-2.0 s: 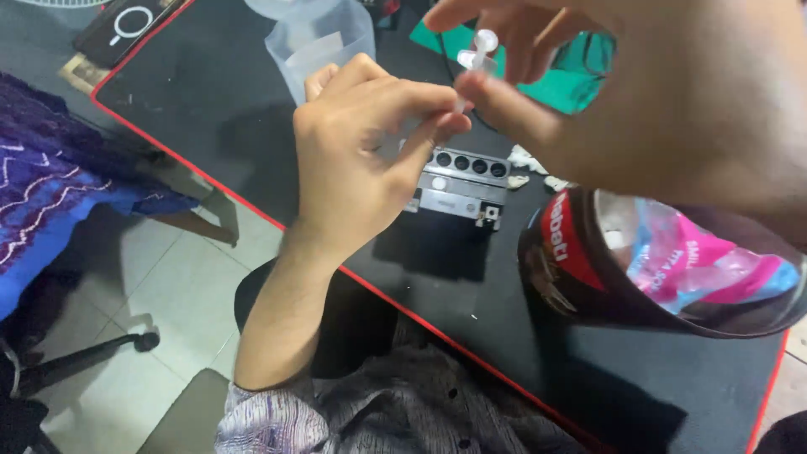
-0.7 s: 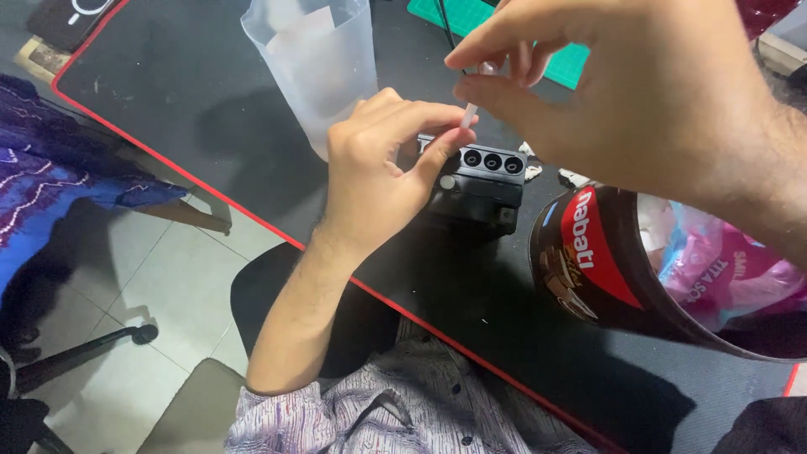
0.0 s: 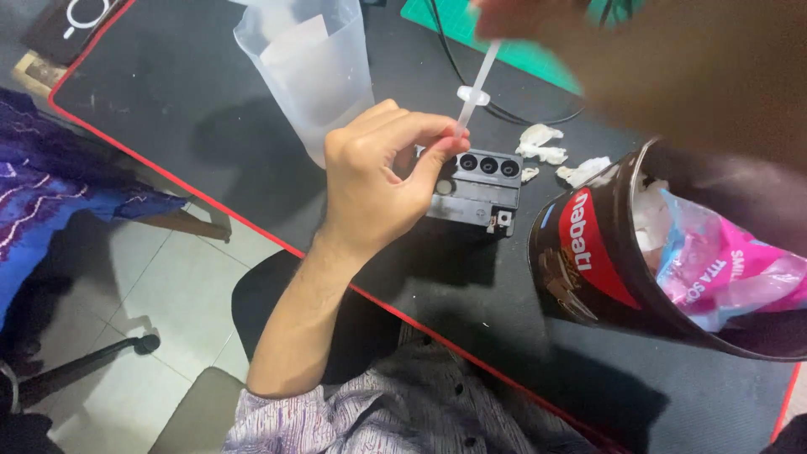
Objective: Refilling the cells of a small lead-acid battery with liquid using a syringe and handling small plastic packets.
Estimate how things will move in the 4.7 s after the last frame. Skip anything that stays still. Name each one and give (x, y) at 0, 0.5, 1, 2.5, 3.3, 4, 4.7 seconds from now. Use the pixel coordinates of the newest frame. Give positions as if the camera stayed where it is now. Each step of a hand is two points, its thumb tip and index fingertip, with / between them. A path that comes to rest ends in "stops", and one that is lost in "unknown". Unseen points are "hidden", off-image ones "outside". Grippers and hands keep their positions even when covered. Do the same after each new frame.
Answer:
small clear plastic syringe: (474, 96) (468, 101) (468, 97) (467, 90) (460, 88) (460, 83) (462, 90)
left hand: (460, 131)/(461, 138) (453, 140)/(453, 141) (438, 153)/(453, 118) (459, 132)/(447, 143) stops
right hand: (512, 112)/(521, 104) (475, 46)/(487, 61) (474, 56)/(482, 30) (545, 12)/(510, 16) outside/(558, 27) outside/(470, 56) outside/(503, 57)

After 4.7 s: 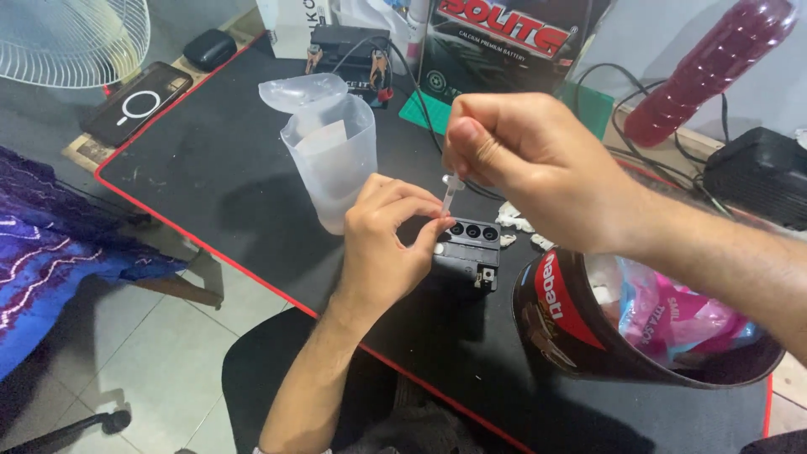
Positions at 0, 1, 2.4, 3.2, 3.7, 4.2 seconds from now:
small clear plastic syringe: (451, 188) (456, 180) (473, 174) outside (804, 313) hidden
left hand: (450, 211)/(442, 219) (449, 213)/(444, 220) (476, 205)/(472, 204) (718, 303)/(688, 305) (696, 301)/(666, 313) (673, 296)/(666, 319)
right hand: (453, 118)/(479, 171) (475, 90)/(486, 152) (505, 98)/(473, 137) outside outside outside

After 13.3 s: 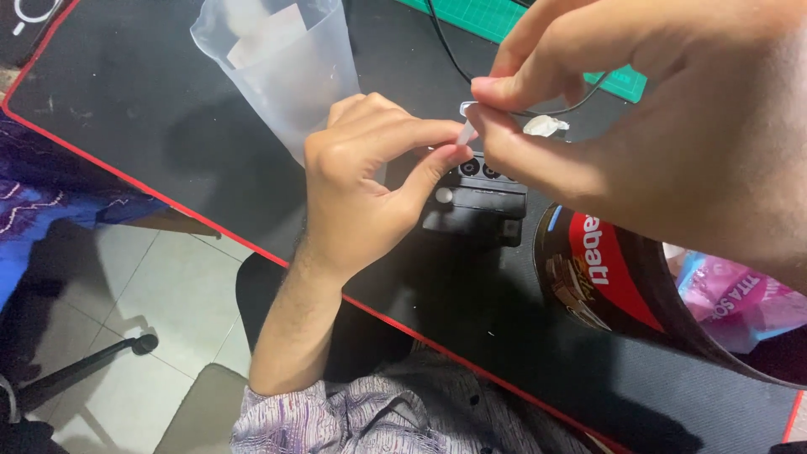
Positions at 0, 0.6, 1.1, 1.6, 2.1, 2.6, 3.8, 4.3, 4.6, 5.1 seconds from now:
small clear plastic syringe: (469, 127) (465, 132) (460, 133) (463, 128) (469, 116) (481, 116) (473, 112) stops
left hand: (466, 142)/(459, 137) (456, 150)/(456, 143) (456, 160)/(447, 114) (449, 142)/(446, 108) (441, 145)/(449, 115) (441, 155)/(459, 114) (436, 154)/(452, 115) stops

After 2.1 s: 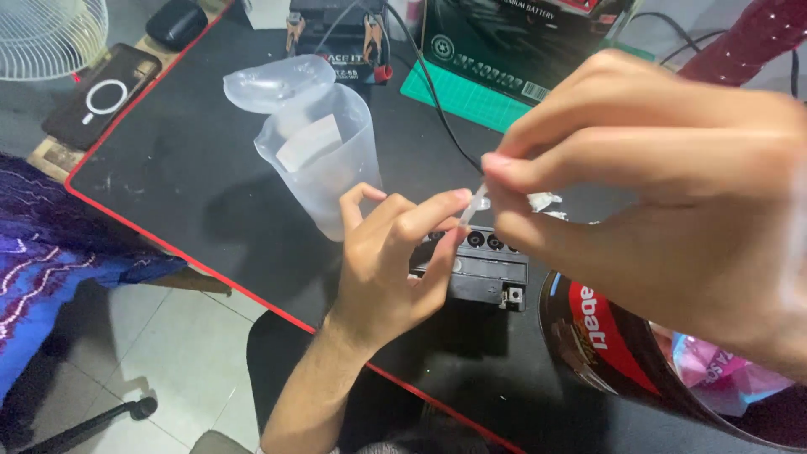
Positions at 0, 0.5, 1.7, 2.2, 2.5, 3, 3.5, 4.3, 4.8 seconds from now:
right hand: (465, 181)/(514, 205) (482, 167)/(521, 192) (511, 146)/(533, 177) (517, 155)/(535, 186) (505, 141)/(537, 187) (499, 145)/(557, 149) (495, 140)/(515, 128) (477, 147)/(501, 142) (484, 132)/(508, 127)

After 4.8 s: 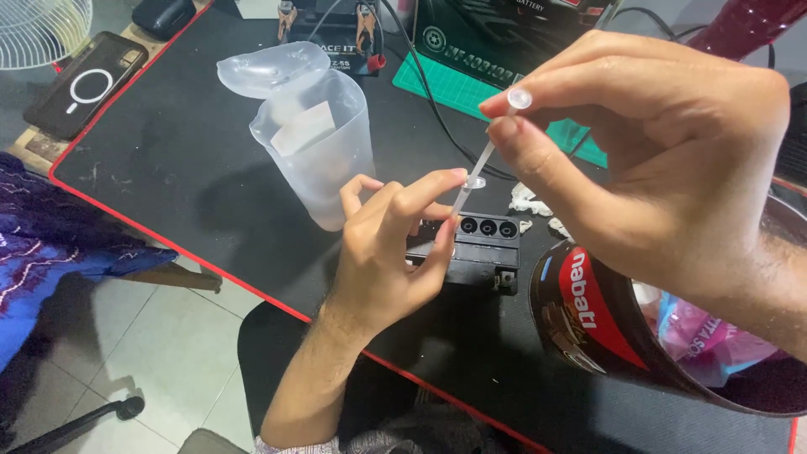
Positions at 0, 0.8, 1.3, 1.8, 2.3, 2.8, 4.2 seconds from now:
small clear plastic syringe: (472, 182) (475, 180) (472, 182) (471, 184) (802, 221) outside hidden
left hand: (447, 213)/(456, 184) (451, 213)/(457, 183) (449, 209)/(463, 202) (463, 220)/(469, 210) (707, 251)/(681, 254) outside outside
right hand: (483, 112)/(506, 106) (490, 121)/(504, 117) (487, 112)/(510, 117) (483, 179)/(529, 208) outside unknown

